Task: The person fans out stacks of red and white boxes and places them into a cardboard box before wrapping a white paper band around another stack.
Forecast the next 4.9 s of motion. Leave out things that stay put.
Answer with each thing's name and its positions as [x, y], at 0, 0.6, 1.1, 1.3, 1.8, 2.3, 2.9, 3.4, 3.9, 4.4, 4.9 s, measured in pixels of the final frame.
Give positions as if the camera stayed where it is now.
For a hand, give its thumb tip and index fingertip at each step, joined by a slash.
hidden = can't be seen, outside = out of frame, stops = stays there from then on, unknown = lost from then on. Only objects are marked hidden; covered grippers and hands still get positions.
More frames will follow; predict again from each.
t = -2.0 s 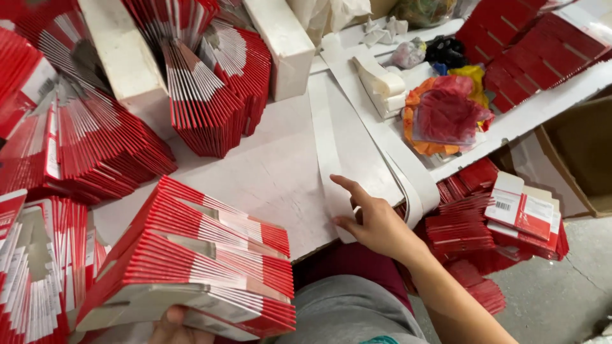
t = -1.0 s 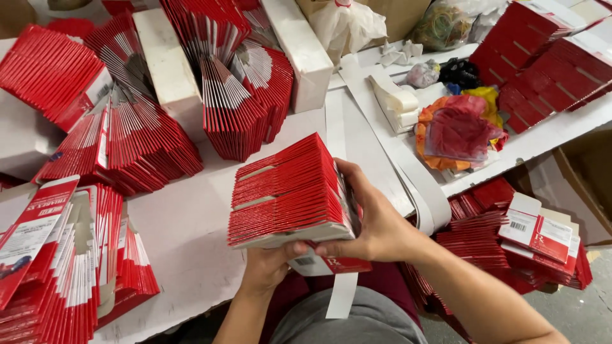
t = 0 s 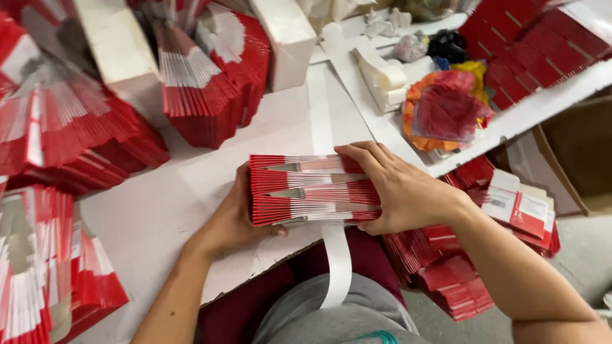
stack of flat red and white cartons: [314, 189] [310, 194] [330, 150] [335, 125] [331, 116] [335, 115] [330, 116] [328, 114] [328, 118] [325, 119] [331, 125]
white paper band: [335, 247] [335, 247] [335, 247] [335, 247] [335, 247] [335, 247] [335, 247] [335, 247] [330, 180] [353, 125] [344, 87]
left hand: [288, 238]/[261, 158] [279, 231]/[256, 155] [297, 154]/[274, 127] [304, 112]/[296, 126] [306, 98]/[285, 116] [320, 83]/[311, 67] [324, 87]/[321, 80] [321, 91]/[317, 83] [322, 92]/[318, 84] [323, 96]/[324, 78] [338, 98]/[319, 88]
right hand: [364, 229]/[339, 145] [353, 227]/[359, 155] [374, 134]/[367, 115] [379, 97]/[365, 105] [367, 85]/[356, 97] [366, 85]/[354, 98] [365, 88]/[357, 102] [363, 191]/[342, 171] [347, 165]/[335, 153] [333, 134]/[344, 116] [324, 140]/[356, 100]

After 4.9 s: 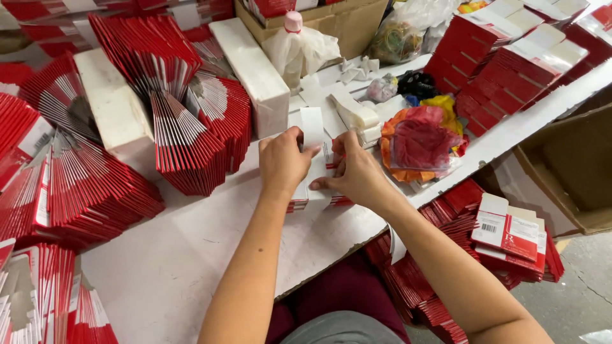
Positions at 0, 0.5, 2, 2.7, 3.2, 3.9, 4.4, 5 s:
stack of flat red and white cartons: [318, 174] [319, 175] [310, 175] [308, 177] [310, 177] [307, 186] [311, 178] [315, 181]
white paper band: [315, 153] [317, 167] [316, 172] [310, 179] [303, 178] [300, 181] [304, 176] [306, 179]
left hand: [321, 149]/[303, 142] [318, 147]/[306, 144] [311, 145]/[300, 145] [305, 143]/[289, 133] [310, 148]/[306, 146] [308, 153]/[294, 141] [306, 146]/[302, 141] [309, 148]/[308, 143]
right hand: [312, 190]/[337, 150] [308, 131]/[295, 107] [304, 119]/[305, 103] [298, 125]/[301, 106] [299, 132]/[305, 101] [305, 135]/[312, 79] [317, 147]/[326, 128] [319, 144]/[324, 134]

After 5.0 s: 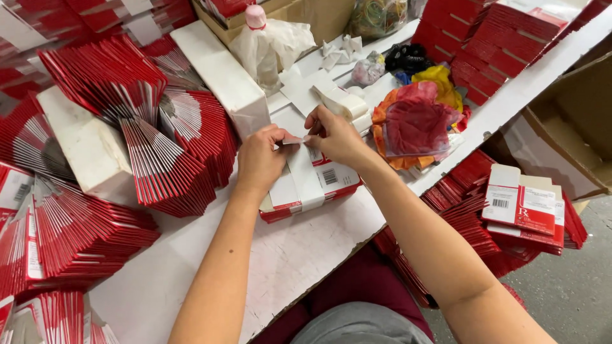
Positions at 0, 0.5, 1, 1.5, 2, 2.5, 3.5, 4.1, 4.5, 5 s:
stack of flat red and white cartons: [308, 180] [304, 170] [303, 171] [303, 170] [302, 171] [304, 173] [304, 173] [300, 180] [297, 177] [313, 164]
white paper band: [303, 172] [306, 167] [304, 168] [303, 166] [303, 167] [305, 171] [307, 170] [299, 165] [297, 160] [304, 155]
short piece of white tape: hidden hidden hidden hidden hidden [347, 75] [352, 111] [323, 187] [315, 188] hidden
left hand: [297, 146]/[296, 141] [314, 210]/[309, 169] [313, 206]/[306, 175] [315, 208]/[308, 177] [315, 209]/[308, 179] [318, 210]/[310, 178] [320, 205]/[309, 178] [310, 205]/[304, 174] [313, 205]/[294, 169] [317, 200]/[275, 143]
right hand: [308, 139]/[312, 127] [309, 133]/[314, 121] [363, 115]/[356, 113] [367, 115]/[355, 103] [355, 114]/[355, 101] [343, 104]/[342, 91] [366, 107]/[365, 101] [319, 184]/[320, 167] [314, 188]/[313, 157] [322, 216]/[304, 167]

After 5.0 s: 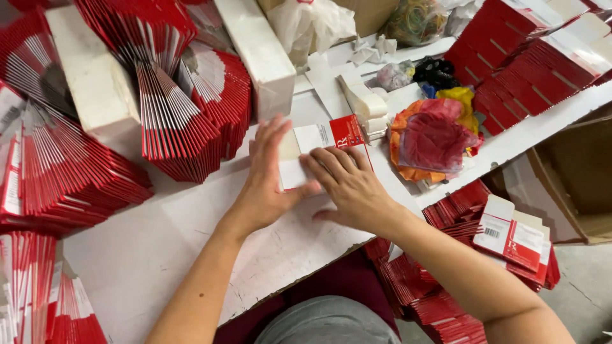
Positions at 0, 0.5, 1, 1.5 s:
stack of flat red and white cartons: [320, 153] [309, 189] [296, 212] [294, 206]
white paper band: [312, 141] [309, 186] [295, 210] [299, 208]
left hand: [316, 190]/[286, 122] [291, 221]/[239, 159] [270, 269]/[236, 185] [276, 259]/[247, 189]
right hand: [316, 208]/[310, 154] [345, 215]/[368, 155] [330, 245]/[339, 161] [293, 246]/[279, 160]

